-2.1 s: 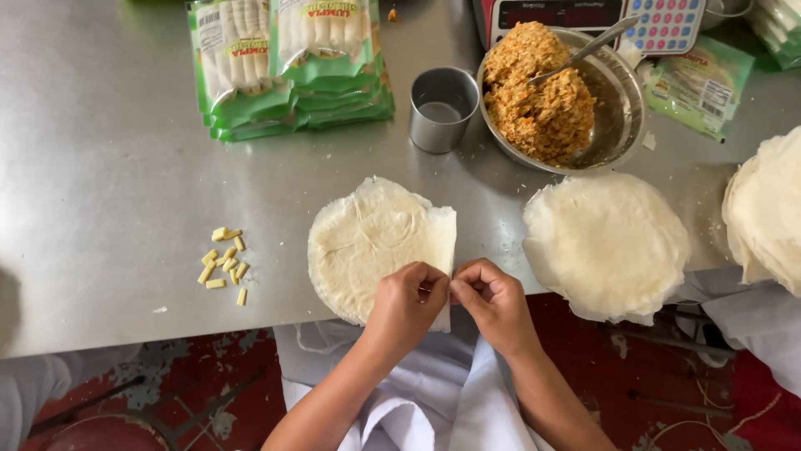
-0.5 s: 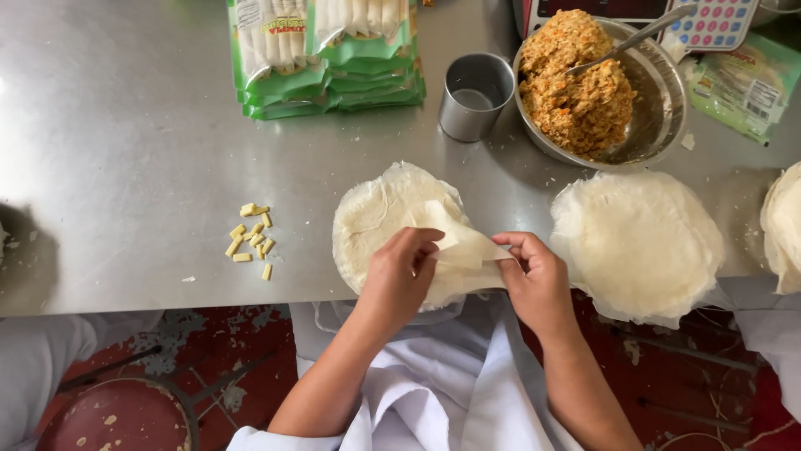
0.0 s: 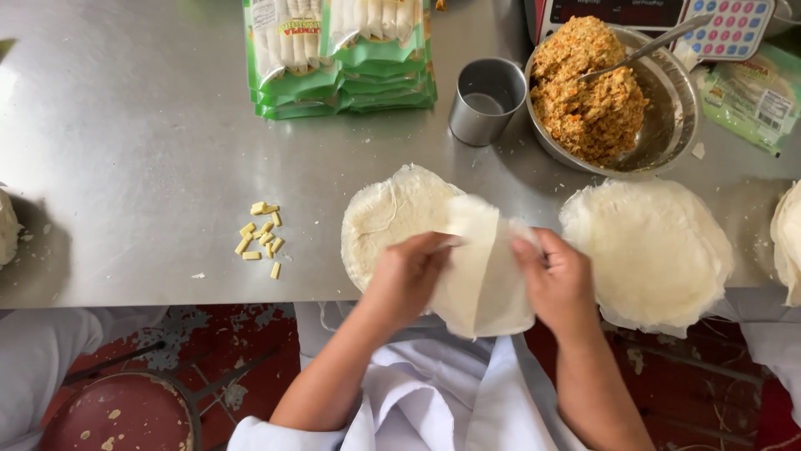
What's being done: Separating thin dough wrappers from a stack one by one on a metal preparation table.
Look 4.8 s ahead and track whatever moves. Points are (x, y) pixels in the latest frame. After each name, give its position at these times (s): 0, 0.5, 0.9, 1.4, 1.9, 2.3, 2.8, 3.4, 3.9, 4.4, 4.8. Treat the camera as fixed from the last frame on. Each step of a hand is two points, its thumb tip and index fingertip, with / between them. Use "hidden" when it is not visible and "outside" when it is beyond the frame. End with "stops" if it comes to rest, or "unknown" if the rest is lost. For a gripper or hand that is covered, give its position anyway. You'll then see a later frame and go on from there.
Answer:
thin round dough wrapper: (482, 269) (485, 280) (480, 273) (560, 241) (652, 249) (645, 255) stops
thin round dough wrapper: hidden hidden hidden hidden hidden (419, 243) (423, 248) (443, 289) (443, 285) (411, 250) (230, 256)
left hand: (448, 264)/(460, 250) (481, 243)/(489, 239) (488, 236)/(491, 238) (376, 209)/(389, 214) (470, 286)/(457, 262) (461, 279)/(452, 270) (446, 263)/(443, 262) (445, 251)/(450, 250) (444, 257)/(440, 245) (402, 216)/(403, 219) (206, 210)/(225, 228)
right hand: (511, 249)/(506, 246) (510, 247)/(507, 242) (502, 239)/(498, 244) (575, 232)/(558, 221) (739, 232)/(757, 212) (490, 257)/(478, 255) (470, 262)/(470, 252) (474, 258)/(473, 247) (464, 252)/(461, 264) (452, 231)/(449, 203) (448, 238)/(441, 210)

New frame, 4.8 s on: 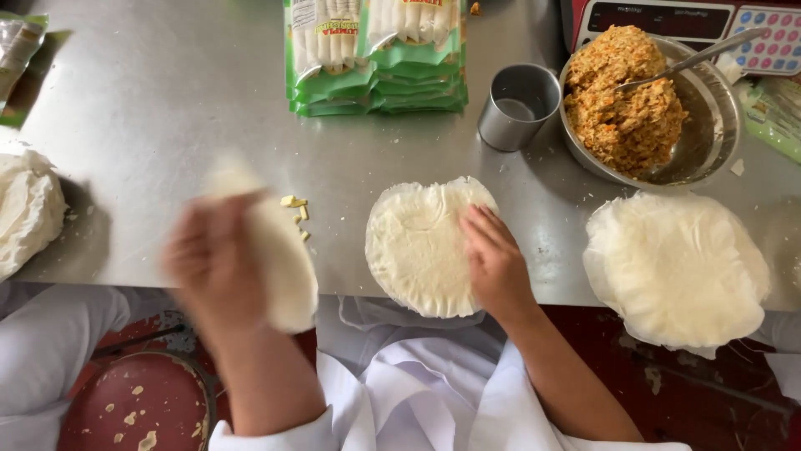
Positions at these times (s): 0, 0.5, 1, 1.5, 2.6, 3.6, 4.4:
thin round dough wrapper: (265, 248) (442, 247) (463, 250) (466, 258) (494, 272) (500, 283) (504, 294)
left hand: (246, 202)/(263, 220) (496, 274)/(490, 267) (481, 270)/(472, 275) (473, 273)/(468, 274) (480, 265)/(481, 252) (491, 260)/(502, 253) (480, 227)/(481, 235)
right hand: (473, 243)/(468, 214) (515, 264)/(498, 256) (492, 272)/(490, 270) (501, 270)/(497, 265) (526, 253)/(518, 255) (528, 260)/(528, 245) (562, 237)/(546, 269)

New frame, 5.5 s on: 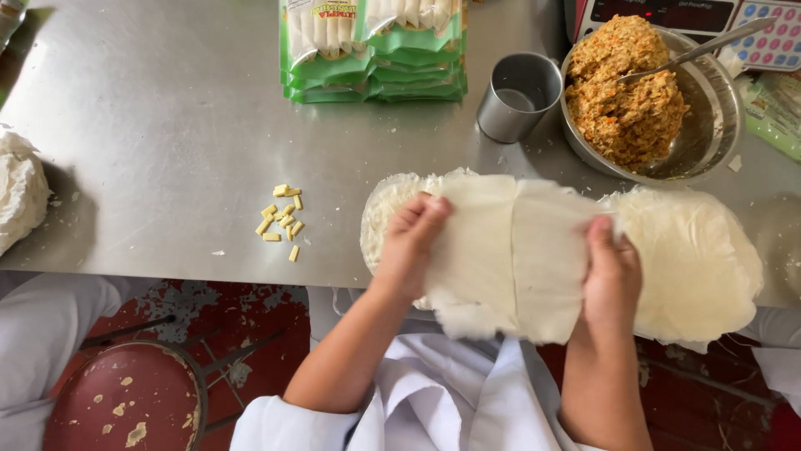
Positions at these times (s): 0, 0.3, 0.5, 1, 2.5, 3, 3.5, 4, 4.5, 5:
thin round dough wrapper: (526, 259) (601, 250) (540, 259) (662, 259) stops
thin round dough wrapper: hidden hidden hidden (433, 227) (440, 238) (440, 238) (437, 239) (457, 261) (450, 274) (473, 272)
left hand: (443, 203)/(444, 210) (338, 182)/(351, 184) (447, 220)/(453, 208) (477, 301)/(492, 260) (482, 272)/(482, 280) (488, 273)/(486, 284) (485, 281)/(481, 290) (465, 270)/(456, 270) (461, 266)/(463, 261) (473, 251)/(471, 241)
right hand: (602, 219)/(575, 238) (669, 230)/(645, 224) (549, 251)/(550, 228) unknown

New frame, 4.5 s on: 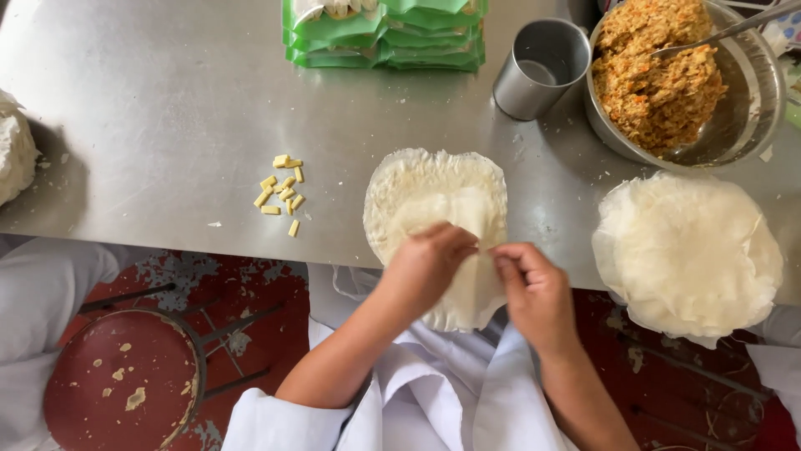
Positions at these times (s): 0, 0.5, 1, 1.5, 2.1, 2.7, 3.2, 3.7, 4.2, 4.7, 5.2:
stack of thin dough wrappers: (432, 200) (432, 200) (432, 200) (432, 200) (432, 218) (439, 238) (442, 256) (470, 255) (502, 221) (494, 215) (494, 215)
thin round dough wrapper: (457, 261) (482, 260) (609, 244) (710, 257) (693, 257) stops
thin round dough wrapper: hidden hidden hidden (435, 216) (438, 215) (465, 242) (457, 255) (471, 256) (472, 220) (410, 231) (277, 223)
left hand: (468, 252)/(470, 247) (481, 237)/(480, 227) (317, 178)/(328, 179) (488, 297)/(499, 237) (484, 276)/(464, 247) (458, 243)/(455, 243) (490, 264)/(475, 244) (468, 243)/(468, 240) (453, 195)/(447, 202) (346, 209)/(354, 222) (214, 188)/(242, 192)
right hand: (498, 258)/(489, 252) (524, 234)/(513, 248) (658, 232)/(641, 232) (798, 246)/outside (481, 261)/(474, 262) (519, 254)/(518, 238) (494, 267)/(488, 272) (532, 240)/(527, 246) (560, 217)/(570, 199) (500, 218)/(503, 185) (501, 218)/(503, 184)

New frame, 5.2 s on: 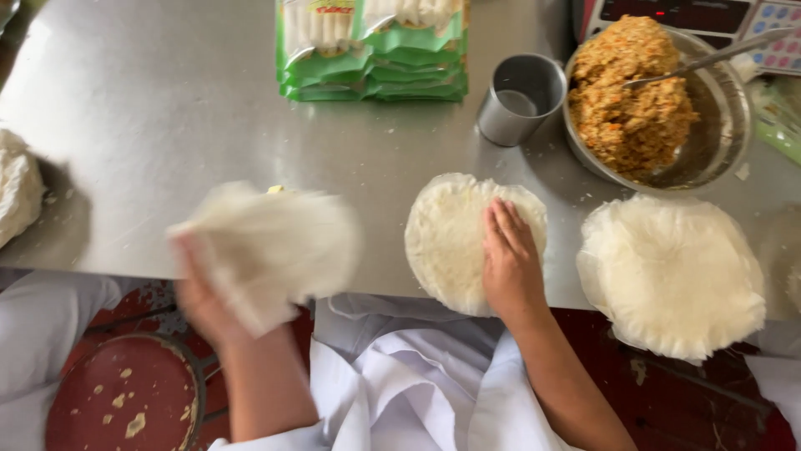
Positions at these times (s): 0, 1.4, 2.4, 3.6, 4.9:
stack of thin dough wrappers: (473, 242) (473, 245) (470, 246) (450, 266) (464, 248)
thin round dough wrapper: (269, 254) (482, 246) (479, 248) (462, 280) (573, 259)
left hand: (206, 228)/(233, 229) (506, 286)/(508, 291) (489, 291)/(483, 288) (441, 267)/(437, 267) (470, 275)/(476, 232)
right hand: (487, 240)/(487, 208) (517, 307)/(519, 291) (503, 301)/(504, 305) (500, 272)/(496, 275) (631, 256)/(621, 243)

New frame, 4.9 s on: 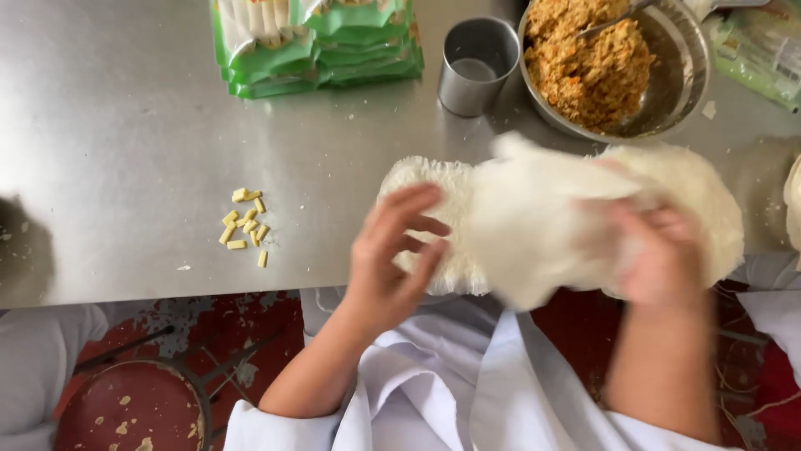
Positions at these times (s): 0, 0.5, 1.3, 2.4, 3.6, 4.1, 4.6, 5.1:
stack of thin dough wrappers: (436, 225) (443, 224) (443, 224) (440, 236) (437, 252) (396, 260) (298, 264) (430, 226)
thin round dough wrapper: (551, 223) (651, 231) (651, 231) (651, 231) (651, 231) (651, 231) hidden hidden
thin round dough wrapper: hidden (446, 224) (448, 226) (456, 244) (459, 270) (521, 258) (656, 224) (643, 223)
left hand: (444, 252)/(444, 206) (495, 282)/(486, 274) (466, 275)/(476, 273) (466, 264)/(460, 265) (442, 255)/(455, 231) (333, 224)/(332, 240) (255, 246)/(258, 219) (439, 242)/(445, 228)
right hand: (606, 211)/(595, 200) (513, 272)/(503, 259) (493, 277)/(501, 269) (495, 265)/(498, 253) (492, 249)/(484, 239) (592, 225)/(582, 239) (741, 193)/(752, 223) (504, 260)/(488, 240)

